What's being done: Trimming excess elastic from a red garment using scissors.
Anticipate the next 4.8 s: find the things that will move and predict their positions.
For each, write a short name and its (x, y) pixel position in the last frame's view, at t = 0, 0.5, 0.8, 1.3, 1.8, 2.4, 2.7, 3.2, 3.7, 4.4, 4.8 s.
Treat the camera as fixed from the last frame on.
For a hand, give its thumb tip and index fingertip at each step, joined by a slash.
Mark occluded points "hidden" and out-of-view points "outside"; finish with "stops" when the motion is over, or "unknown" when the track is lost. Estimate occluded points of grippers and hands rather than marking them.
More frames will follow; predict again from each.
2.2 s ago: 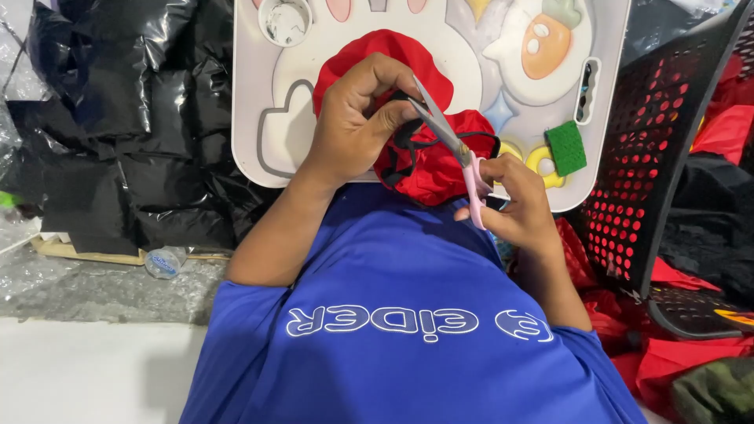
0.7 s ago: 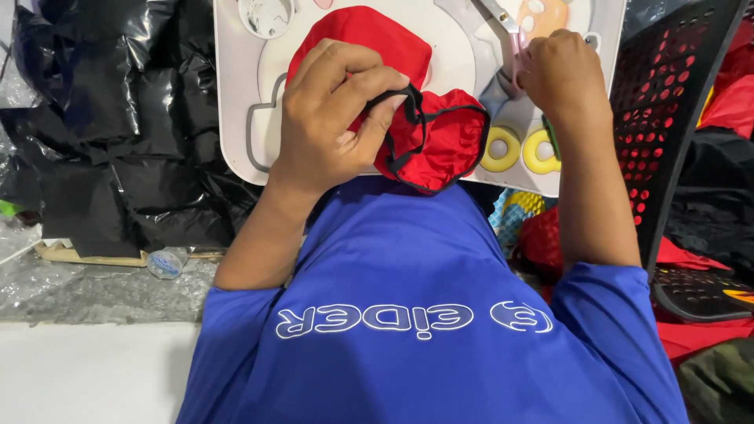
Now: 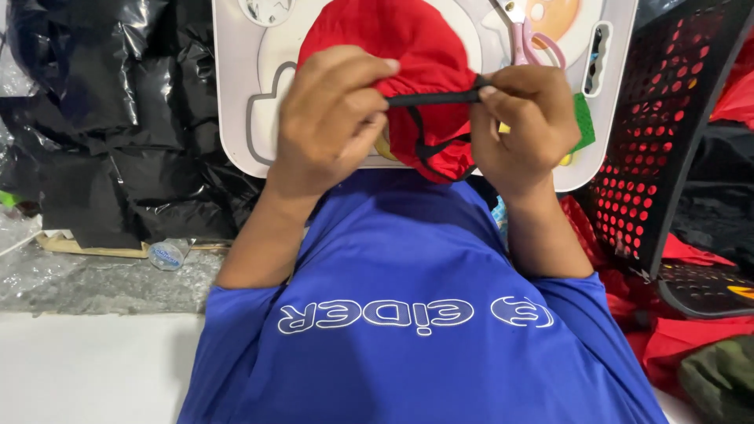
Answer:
red garment with black elastic trim: (406, 71) (399, 72) (394, 71) (405, 87) (390, 83) (397, 90) (396, 88) (390, 94) (391, 94) (397, 90) (399, 86)
left hand: (379, 90)/(381, 103) (313, 74)/(329, 87) (269, 75)/(301, 91) (355, 117)/(391, 64) (389, 111)/(391, 117) (397, 130)/(401, 119) (389, 105)/(390, 109) (329, 103)/(332, 131) (320, 102)/(327, 133) (390, 112)/(398, 136) (345, 98)/(357, 120)
right hand: (492, 83)/(492, 96) (533, 92)/(539, 122) (537, 103)/(545, 131) (467, 111)/(474, 100) (467, 111)/(464, 110) (453, 111)/(448, 106) (465, 98)/(458, 101) (506, 120)/(508, 128) (504, 126)/(507, 129) (438, 122)/(440, 132) (506, 112)/(509, 137)

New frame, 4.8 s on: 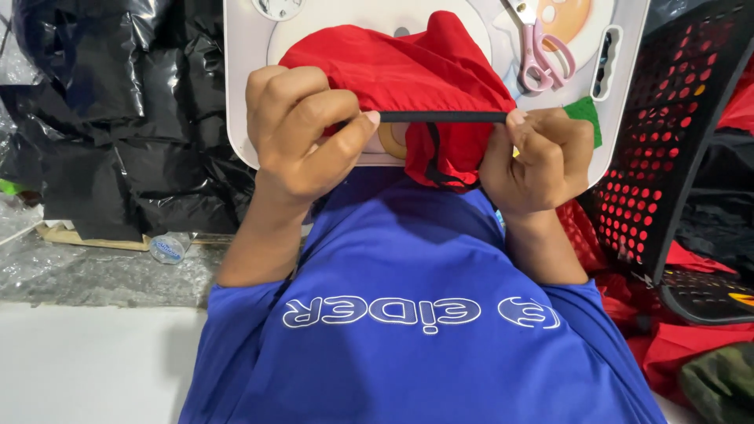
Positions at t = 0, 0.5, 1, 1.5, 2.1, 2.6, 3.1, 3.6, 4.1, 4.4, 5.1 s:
red garment with black elastic trim: (412, 82) (413, 83) (412, 84) (407, 81) (409, 85) (410, 82) (419, 92) (412, 71) (431, 65) (428, 56) (414, 67)
left hand: (360, 93)/(371, 116) (359, 96)/(370, 121) (360, 96)/(368, 120) (430, 122)/(418, 144) (385, 128)/(375, 145) (405, 114)/(389, 104) (355, 88)/(354, 114) (317, 14)/(314, 9) (406, 73)/(423, 69) (443, 105)/(447, 111) (308, 60)/(319, 81)
right hand: (518, 112)/(520, 138) (527, 119)/(526, 137) (534, 124)/(532, 140) (438, 139)/(446, 125) (511, 119)/(515, 135) (478, 123)/(482, 116) (508, 99)/(508, 103) (536, 114)/(526, 84) (496, 124)/(526, 80) (446, 127)/(480, 115) (482, 120)/(522, 93)

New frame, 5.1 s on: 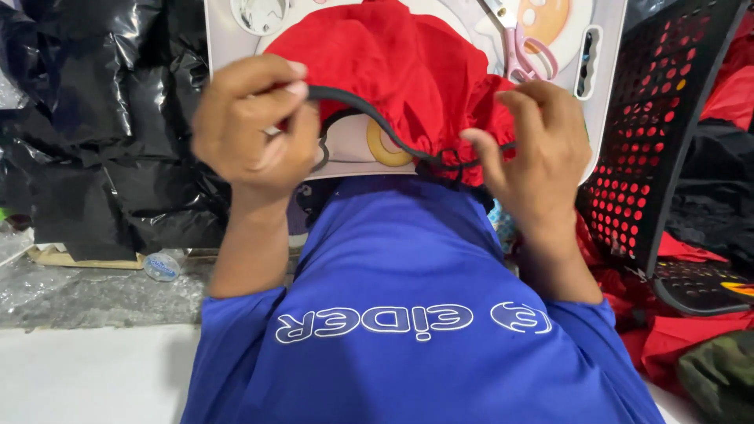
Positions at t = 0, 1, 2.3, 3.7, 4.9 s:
red garment with black elastic trim: (395, 80) (395, 84) (393, 92) (393, 91) (389, 100)
left hand: (289, 77)/(301, 98) (386, 108)/(381, 134) (374, 111)/(380, 121) (363, 109)/(382, 132) (355, 113)/(331, 147)
right hand: (466, 127)/(504, 99) (484, 121)/(490, 121) (490, 118)/(485, 120) (480, 121)/(477, 130) (501, 132)/(510, 146)

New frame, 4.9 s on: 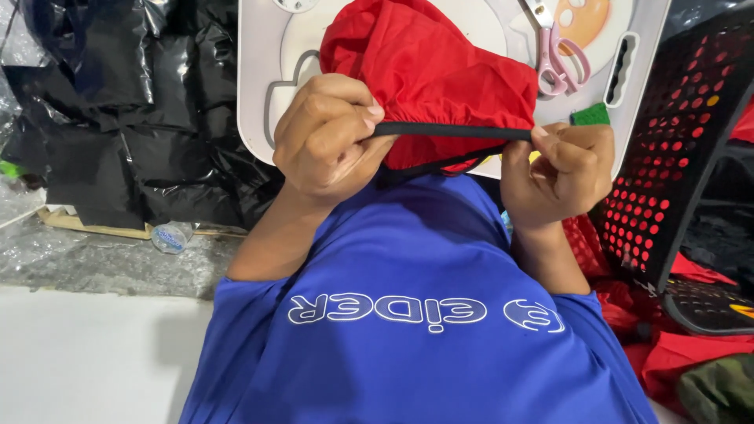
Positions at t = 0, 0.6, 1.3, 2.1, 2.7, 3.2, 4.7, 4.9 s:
left hand: (390, 95)/(365, 126) (413, 101)/(413, 122) (354, 98)/(376, 128) (419, 120)/(411, 104) (354, 73)/(343, 117) (378, 110)/(383, 118) (335, 119)/(335, 140) (309, 103)/(322, 135)
right hand: (532, 128)/(541, 144) (452, 149)/(497, 116) (524, 127)/(520, 133) (527, 123)/(526, 119) (548, 112)/(546, 115) (518, 122)/(515, 121) (586, 142)/(572, 142) (587, 144)/(575, 142)

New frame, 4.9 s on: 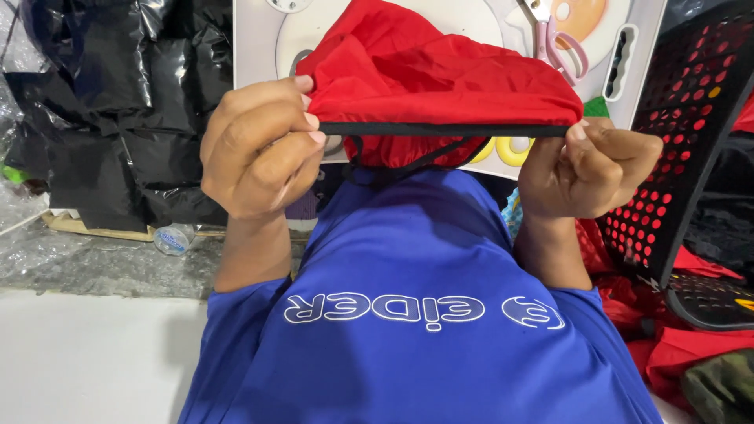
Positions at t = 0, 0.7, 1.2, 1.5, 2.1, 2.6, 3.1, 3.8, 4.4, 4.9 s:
left hand: (299, 103)/(313, 135) (382, 90)/(413, 79) (378, 106)/(369, 125) (368, 101)/(362, 118) (386, 104)/(397, 110) (359, 100)/(392, 72) (334, 80)/(325, 114) (394, 99)/(391, 85) (359, 80)/(341, 112) (369, 105)/(392, 105)
right hand: (585, 139)/(572, 136) (499, 113)/(491, 118) (502, 112)/(495, 121) (512, 110)/(508, 114) (470, 107)/(470, 98) (533, 99)/(534, 103) (573, 84)/(582, 96) (491, 106)/(507, 92) (535, 85)/(533, 100) (483, 89)/(481, 94)

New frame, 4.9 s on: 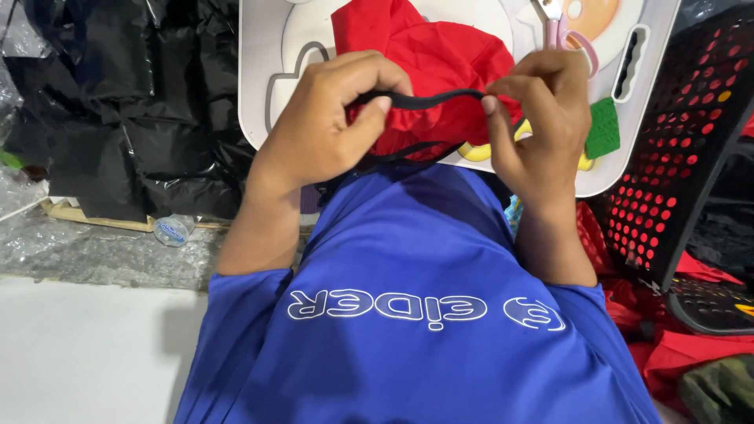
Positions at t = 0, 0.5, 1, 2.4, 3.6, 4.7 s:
red garment with black elastic trim: (430, 73) (437, 75) (444, 63) (434, 60) (431, 78) (440, 76)
left hand: (381, 99)/(404, 100) (423, 125)/(405, 99) (394, 90)/(405, 80) (336, 83)/(326, 114) (362, 87)/(387, 93) (421, 122)/(418, 118)
right hand: (497, 87)/(493, 92) (512, 77)/(511, 98) (478, 88)/(518, 63) (574, 89)/(572, 104) (515, 98)/(513, 115) (459, 108)/(473, 114)

